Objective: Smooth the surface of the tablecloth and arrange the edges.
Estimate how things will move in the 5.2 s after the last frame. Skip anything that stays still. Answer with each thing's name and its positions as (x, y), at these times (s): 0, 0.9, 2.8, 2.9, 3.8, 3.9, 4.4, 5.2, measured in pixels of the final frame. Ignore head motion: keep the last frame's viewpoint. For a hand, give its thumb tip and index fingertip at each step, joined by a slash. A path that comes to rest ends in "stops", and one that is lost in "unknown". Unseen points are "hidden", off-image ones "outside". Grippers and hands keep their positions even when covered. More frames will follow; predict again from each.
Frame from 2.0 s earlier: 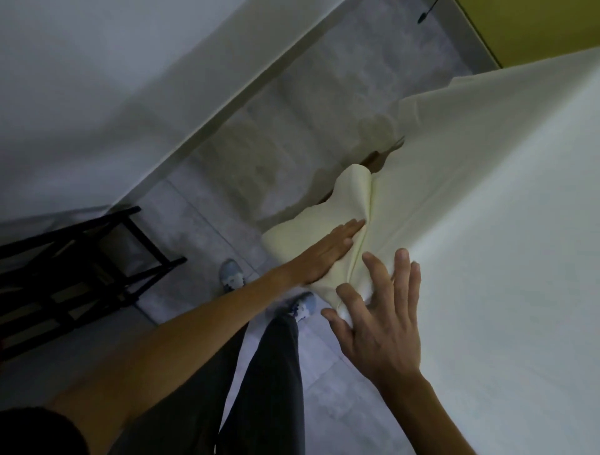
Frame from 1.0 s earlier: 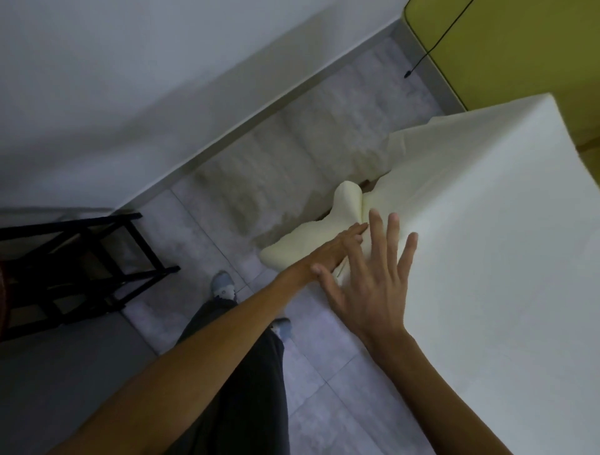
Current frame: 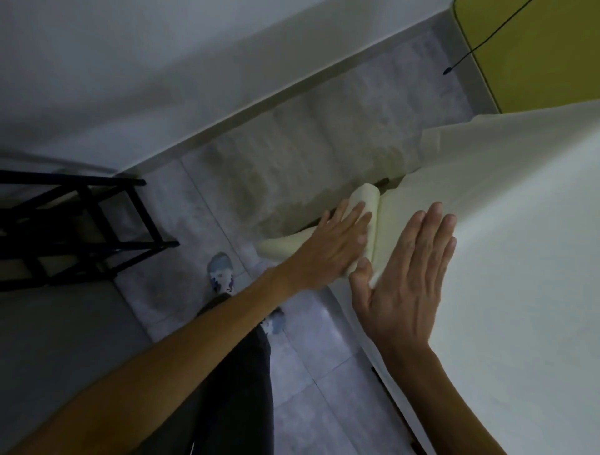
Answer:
white tablecloth: (516, 272) (509, 260) outside outside outside outside outside outside
right hand: (374, 254)/(426, 218) (372, 252)/(423, 213) (389, 263)/(440, 247) (405, 263)/(451, 254) (461, 332)/(455, 363) (457, 337)/(451, 369) (465, 303)/(454, 348) (566, 306)/(552, 346)

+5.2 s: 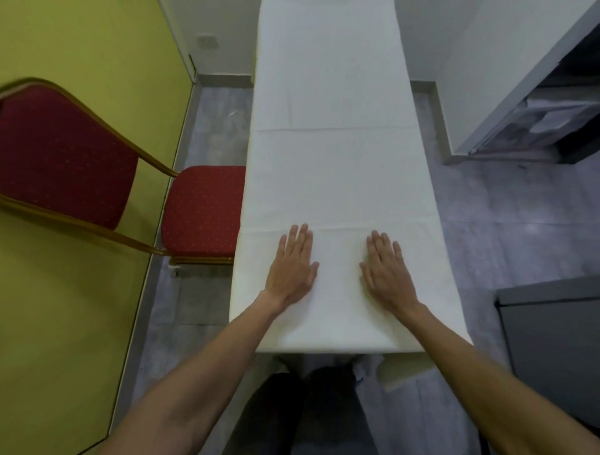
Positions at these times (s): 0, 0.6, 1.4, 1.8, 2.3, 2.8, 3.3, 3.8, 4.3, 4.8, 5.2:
white tablecloth: (337, 164) (337, 172) (318, 213) (308, 252) (304, 276) (311, 278) (317, 281) (334, 282) (328, 279) (317, 279) (314, 291)
left hand: (315, 262)/(306, 234) (267, 239)/(250, 216) (250, 338)/(232, 325) (238, 366)/(225, 352) (232, 352)/(231, 340) (233, 361)/(233, 354) (234, 387)/(230, 388) (273, 379)/(264, 375) (288, 370)/(264, 374) (265, 354)/(249, 352) (222, 359)/(208, 343)
right hand: (364, 264)/(372, 242) (405, 234)/(427, 218) (236, 334)/(224, 303) (243, 357)/(225, 307) (239, 357)/(225, 307) (238, 356)/(225, 307) (240, 356)/(222, 319) (238, 366)/(224, 323) (241, 355)/(230, 325) stops

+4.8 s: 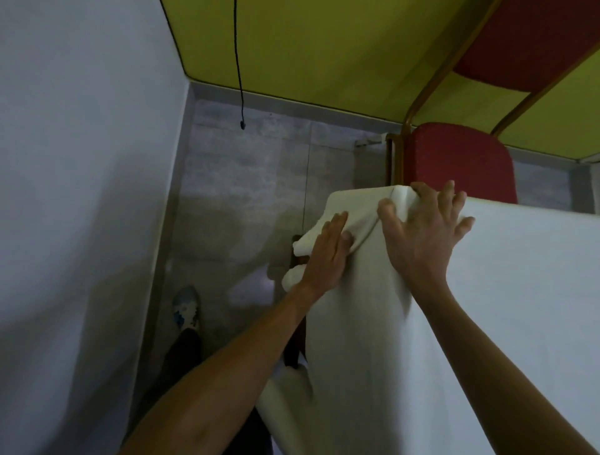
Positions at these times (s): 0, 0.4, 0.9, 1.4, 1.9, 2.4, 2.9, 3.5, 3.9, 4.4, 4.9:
white tablecloth: (497, 324) (496, 320) (500, 309) (493, 310) (491, 301) (493, 294) (536, 331) outside outside outside outside
left hand: (347, 235)/(342, 216) (376, 178)/(388, 160) (356, 202)/(358, 186) (332, 205)/(327, 186) (326, 205)/(316, 191) (350, 208)/(341, 189) (351, 229)/(342, 201) (475, 274)/(482, 229) (479, 300)/(490, 255) (533, 354)/(549, 335) (522, 262)/(548, 231)
right hand: (387, 203)/(409, 188) (388, 204)/(411, 187) (386, 204)/(408, 188) (386, 203)/(408, 188) (386, 205)/(408, 186) (387, 204)/(408, 187) (382, 198)/(412, 188) (454, 280)/(486, 272) (501, 393)/(548, 407) (531, 376)/(552, 380) outside

